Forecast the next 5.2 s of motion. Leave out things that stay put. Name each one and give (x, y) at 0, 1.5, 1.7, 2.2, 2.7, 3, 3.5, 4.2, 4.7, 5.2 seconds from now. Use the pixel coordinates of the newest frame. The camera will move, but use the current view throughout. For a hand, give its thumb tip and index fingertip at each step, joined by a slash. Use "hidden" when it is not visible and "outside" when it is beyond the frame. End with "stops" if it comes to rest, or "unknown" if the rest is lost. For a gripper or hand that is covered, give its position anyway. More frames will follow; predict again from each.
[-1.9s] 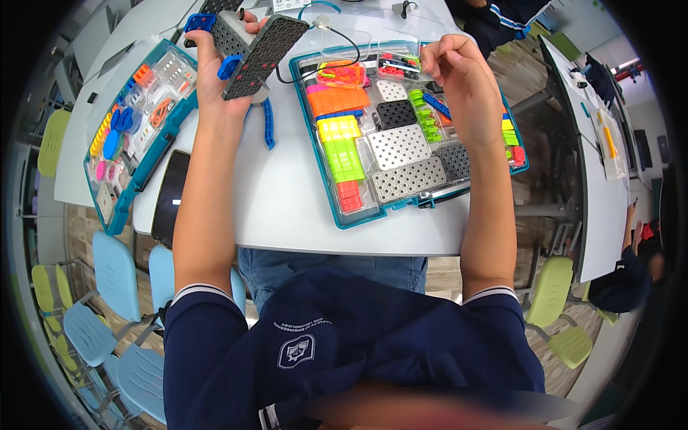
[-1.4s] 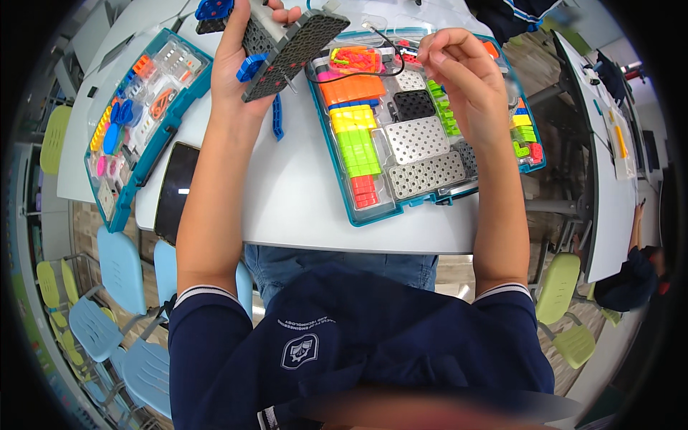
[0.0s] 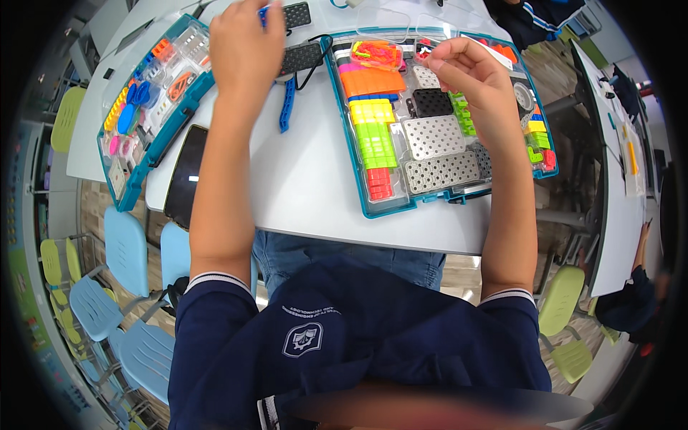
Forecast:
grey perforated plate assembly with blue connectors and cable: (288, 41) (274, 47) stops
thin metal shaft: (420, 59) (407, 76) (409, 73) (407, 73) (405, 74) (405, 72) (404, 70) (411, 68) (408, 67) (407, 72)
left hand: (290, 1)/(269, 2) (404, 85)/(392, 81) (405, 84)/(394, 77) (403, 86)/(392, 79) (401, 90)/(388, 86) (375, 55)/(365, 48) (245, 31)/(234, 39) (307, 11)/(300, 12) (401, 76)/(399, 63) (401, 78)/(394, 70)
right hand: (434, 64)/(431, 53) (412, 80)/(416, 72) (413, 75)/(417, 68) (412, 76)/(415, 68) (409, 79)/(412, 69) (417, 79)/(415, 70) (432, 74)/(414, 68) (423, 67)/(408, 66) (414, 71)/(411, 66) (409, 74)/(411, 68)

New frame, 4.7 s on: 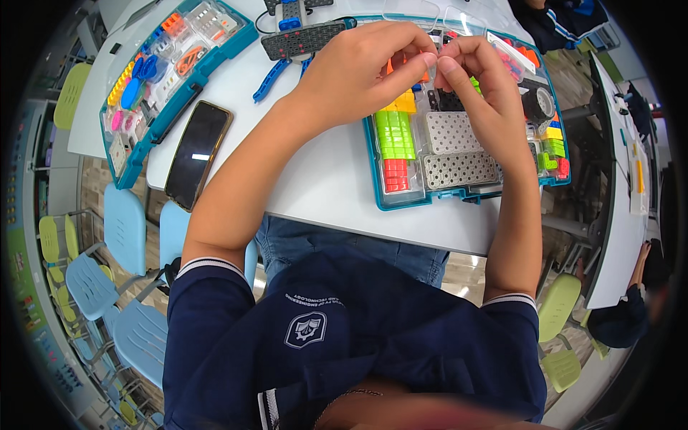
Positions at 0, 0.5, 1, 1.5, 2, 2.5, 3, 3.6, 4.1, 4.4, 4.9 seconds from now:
grey perforated plate assembly with blue connectors and cable: (295, 24) (295, 24) (295, 24) (295, 24) (295, 24) (295, 20) outside (355, 3) (410, 10) (409, 15) (412, 20)
thin metal shaft: (435, 58) (433, 63) hidden hidden hidden hidden hidden hidden (421, 58) (422, 57) hidden
left hand: (428, 66)/(426, 53) (427, 68)/(420, 59) (423, 76)/(411, 64) (414, 72)/(413, 62) outside (282, 2)/(255, 10) outside outside outside outside outside
right hand: (441, 62)/(438, 57) (436, 66)/(437, 59) (432, 68)/(434, 62) (433, 69)/(429, 62) (443, 68)/(435, 60) (445, 72)/(439, 63) (440, 71)/(435, 61) (438, 61)/(423, 64) (424, 67)/(418, 70) (424, 64)/(419, 79) (430, 59)/(416, 74)

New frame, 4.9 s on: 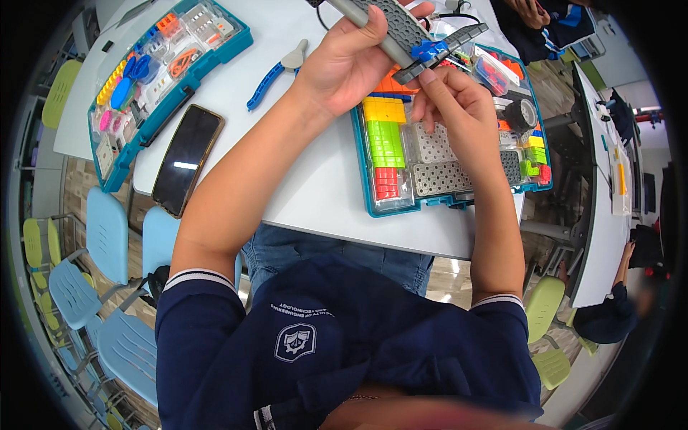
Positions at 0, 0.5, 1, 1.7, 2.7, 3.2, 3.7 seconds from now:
grey perforated plate assembly with blue connectors and cable: (411, 34) (409, 36) (389, 43) (404, 63) (408, 60) (403, 56) (409, 68)
left hand: (371, 5)/outside (388, 6)/outside (387, 4)/(389, 3) (420, 23)/(420, 27) (424, 31)/(403, 6) (391, 10)/(407, 27) (400, 21)/(419, 38)
right hand: (422, 71)/(408, 86) (420, 75)/(412, 88) (441, 69)/(447, 52) (451, 86)/(448, 85) (459, 79)/(456, 69) (388, 126)/(431, 57) (387, 127)/(424, 75)

